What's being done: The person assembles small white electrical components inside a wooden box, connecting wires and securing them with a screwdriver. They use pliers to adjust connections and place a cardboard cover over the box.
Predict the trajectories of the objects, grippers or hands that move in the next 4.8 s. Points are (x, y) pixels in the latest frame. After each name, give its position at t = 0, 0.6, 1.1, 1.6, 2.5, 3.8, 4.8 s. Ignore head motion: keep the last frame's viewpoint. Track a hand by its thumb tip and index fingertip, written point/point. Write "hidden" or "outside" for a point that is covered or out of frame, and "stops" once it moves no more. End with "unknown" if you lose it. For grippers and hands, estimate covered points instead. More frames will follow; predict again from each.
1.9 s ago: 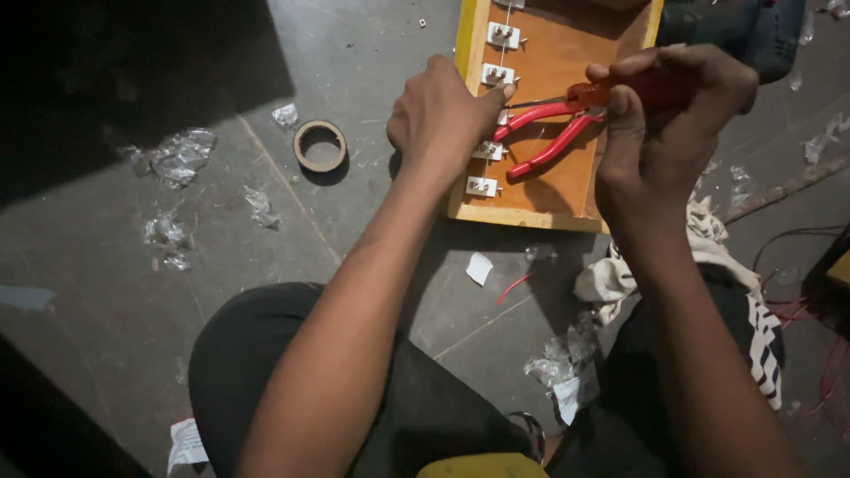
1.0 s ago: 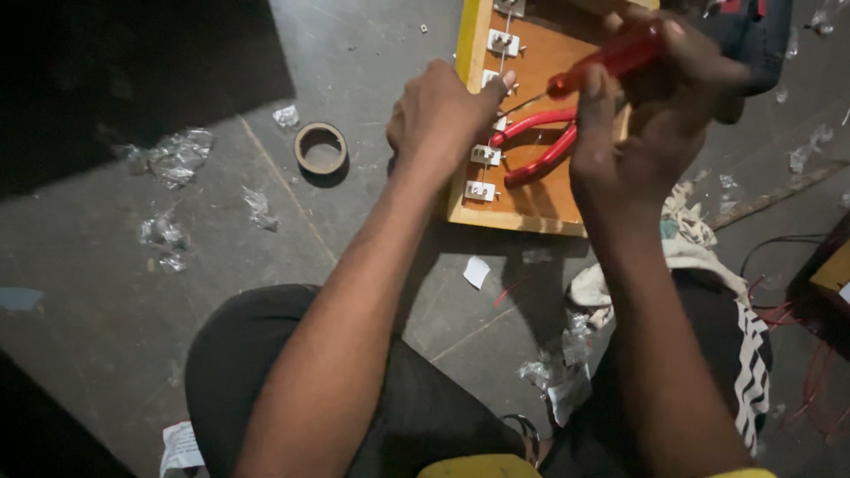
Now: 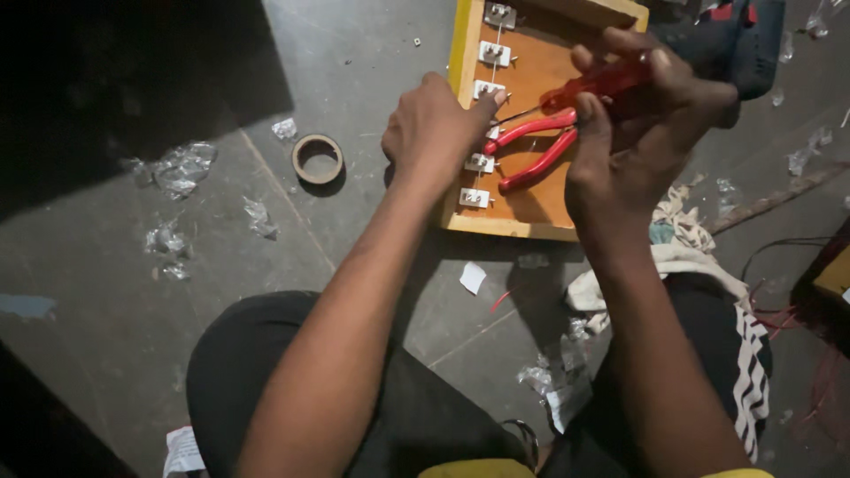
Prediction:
red-handled screwdriver: (587, 88) (583, 91) (579, 97) (541, 130) (530, 117) (543, 113) (660, 155)
left hand: (503, 97)/(447, 100) (502, 109)/(446, 100) (504, 110)/(446, 101) (500, 116)/(451, 101) (488, 103)/(451, 95) (484, 106)/(455, 97) (314, 149)/(283, 115)
right hand: (590, 89)/(649, 76) (589, 95)/(651, 92) (576, 104)/(641, 100) (597, 143)/(564, 104) (540, 123)/(576, 105) (577, 132)/(600, 100) (651, 93)/(664, 74)

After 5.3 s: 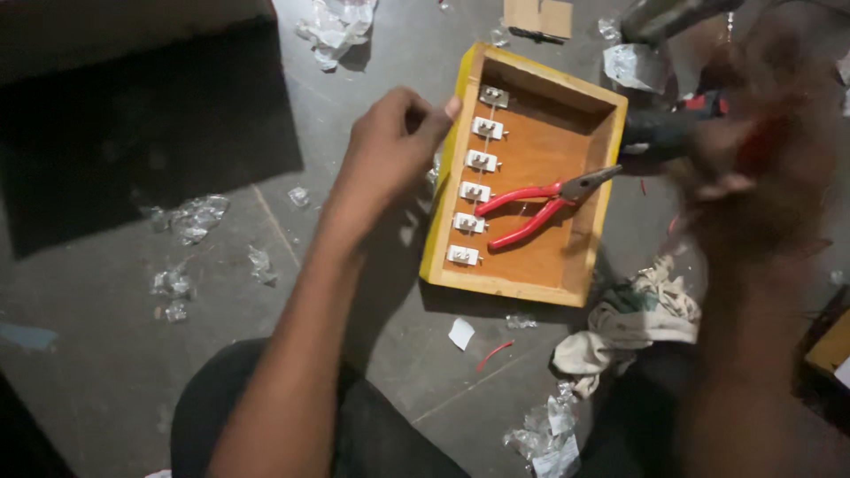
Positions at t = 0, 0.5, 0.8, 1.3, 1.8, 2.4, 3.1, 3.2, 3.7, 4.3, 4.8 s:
red-handled screwdriver: (754, 146) (595, 150) (562, 161) (555, 165) (545, 151) (548, 145) (549, 157) (548, 159) (540, 169) (507, 161) (508, 164)
left hand: (461, 125)/(432, 134) (493, 177)/(442, 131) (489, 172)/(444, 131) (481, 172)/(440, 126) (480, 177)/(441, 126) (479, 177)/(439, 122) (476, 171)/(434, 127) (477, 172)/(435, 127) (479, 171)/(437, 124) (485, 171)/(442, 132) (485, 175)/(438, 135)
right hand: (709, 100)/(683, 111) (599, 140)/(640, 123) (560, 156)/(605, 146) (550, 152)/(595, 159) (544, 143)/(576, 118) (530, 153)/(563, 76) (556, 150)/(589, 126) (559, 153)/(596, 132) (545, 165)/(578, 148) (567, 164)/(548, 139) (562, 178)/(530, 152)

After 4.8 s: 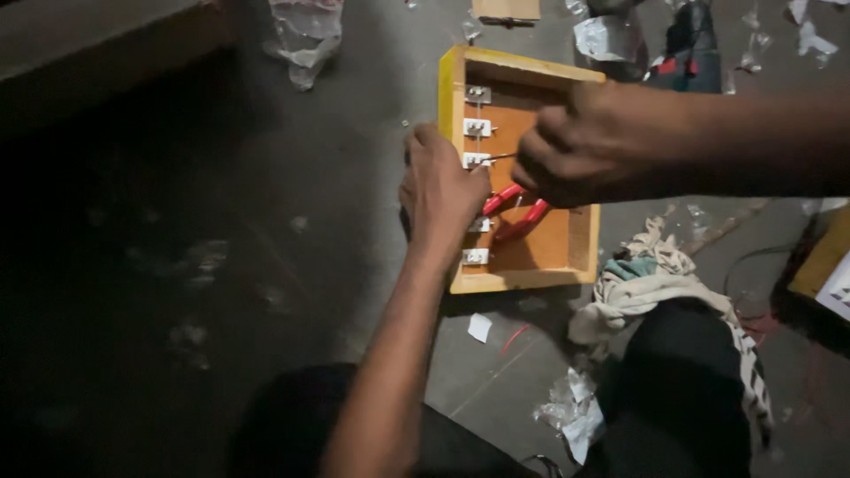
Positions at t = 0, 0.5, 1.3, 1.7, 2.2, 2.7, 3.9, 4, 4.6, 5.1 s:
red-handled screwdriver: (507, 155) (545, 136) (570, 120) (558, 122) (538, 95) (547, 94) (520, 133) (528, 134) (545, 137) (523, 131)
yellow wooden box with white switches: (521, 173) (527, 175) (534, 174) (533, 180) stops
left hand: (482, 167)/(431, 134) (494, 172)/(440, 135) (494, 141)/(442, 126) (488, 146)/(442, 126) (481, 147)/(441, 125) (486, 147)/(439, 119) (494, 152)/(442, 134) stops
right hand: (561, 162)/(528, 141) (535, 150)/(537, 95) (582, 125)/(619, 98) (569, 123)/(603, 93) (546, 101)/(593, 64) (552, 110)/(597, 67) (603, 133)/(539, 109) (568, 141)/(580, 114) (554, 151)/(570, 120) (569, 155)/(563, 133)

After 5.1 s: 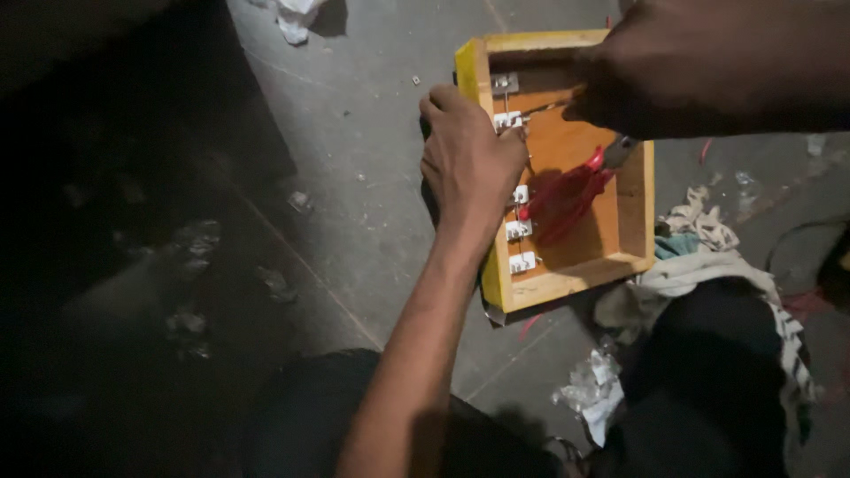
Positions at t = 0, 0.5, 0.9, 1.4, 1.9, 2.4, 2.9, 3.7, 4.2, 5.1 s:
red-handled screwdriver: (558, 106) (558, 122) (564, 123) (551, 115) (542, 114) (603, 101) (611, 108) (606, 102) (613, 82) (633, 87)
yellow wooden box with white switches: (559, 167) (555, 170) (562, 172) (556, 171) (558, 172) (564, 192) (563, 195) (564, 193) (570, 200) (575, 207)
left hand: (517, 130)/(456, 103) (513, 126)/(454, 104) (514, 124)/(457, 103) (524, 127)/(454, 101) (521, 129)/(458, 99) (526, 158)/(453, 113) (505, 122)/(483, 69) (499, 123)/(485, 72) (510, 126)/(492, 69) (503, 133)/(522, 97)
right hand: (611, 141)/(607, 111) (629, 144)/(592, 100) (644, 148)/(588, 115) (641, 115)/(576, 89) (635, 118)/(585, 73) (595, 107)/(604, 28) (620, 114)/(692, 84) (617, 102)/(686, 72) (577, 96)/(689, 59) (621, 90)/(704, 66)

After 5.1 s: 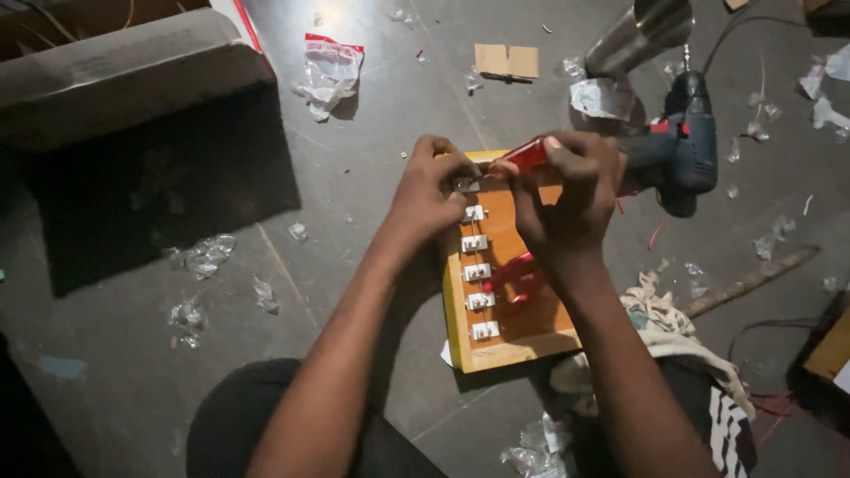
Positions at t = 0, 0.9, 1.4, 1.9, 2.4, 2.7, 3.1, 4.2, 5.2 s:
red-handled screwdriver: (518, 159) (490, 167) (479, 170) (493, 172) (497, 174) (484, 175) (491, 171) (561, 236) hidden
yellow wooden box with white switches: (513, 260) (515, 266) (514, 252) (513, 253) (513, 255) (511, 254) (509, 252) (527, 251) (520, 255)
left hand: (455, 196)/(471, 170) (446, 191)/(430, 143) (458, 195)/(438, 144) (459, 197)/(440, 148) (454, 201)/(442, 151) (453, 200)/(442, 149) (455, 195)/(442, 149) (460, 186)/(444, 148) (466, 179)/(445, 141)
right hand: (520, 164)/(549, 146) (535, 190)/(516, 171) (520, 169)/(497, 146) (512, 182)/(525, 160) (514, 174)/(543, 163) (541, 173)/(488, 156) (514, 177)/(527, 154) (572, 256)/(558, 205) unknown

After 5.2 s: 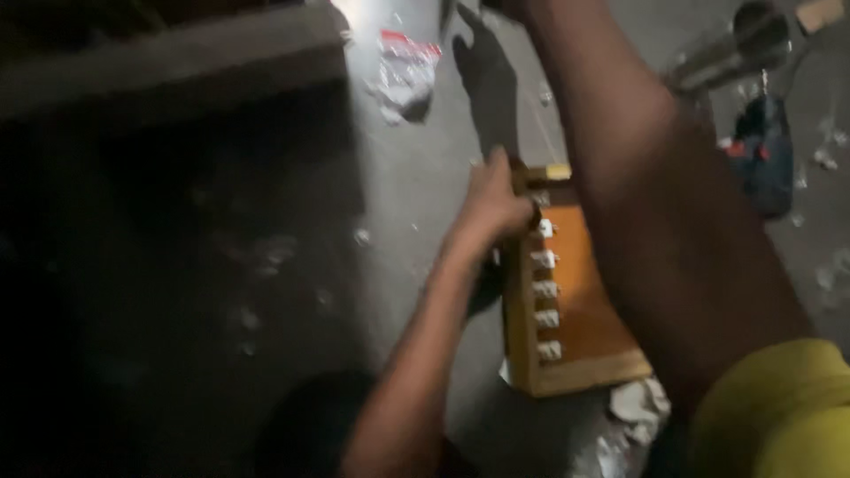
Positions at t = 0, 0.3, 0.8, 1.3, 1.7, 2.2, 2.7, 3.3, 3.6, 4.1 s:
red-handled screwdriver: hidden hidden (687, 324) (658, 354) (653, 378) (659, 381) (655, 391) (668, 360) (656, 364) (666, 366)
yellow wooden box with white switches: (578, 281) (583, 245) (587, 244) (594, 252) (595, 258) (592, 239) (591, 222) (593, 224) (589, 223) (597, 219)
left hand: (523, 201)/(502, 159) (524, 182)/(472, 138) (539, 287)/(506, 246) (535, 345)/(547, 309) (542, 334)/(544, 308) (534, 311)/(537, 292) (511, 275)/(529, 270) (518, 284)/(530, 270) (515, 285)/(530, 270) (521, 284)/(534, 264)

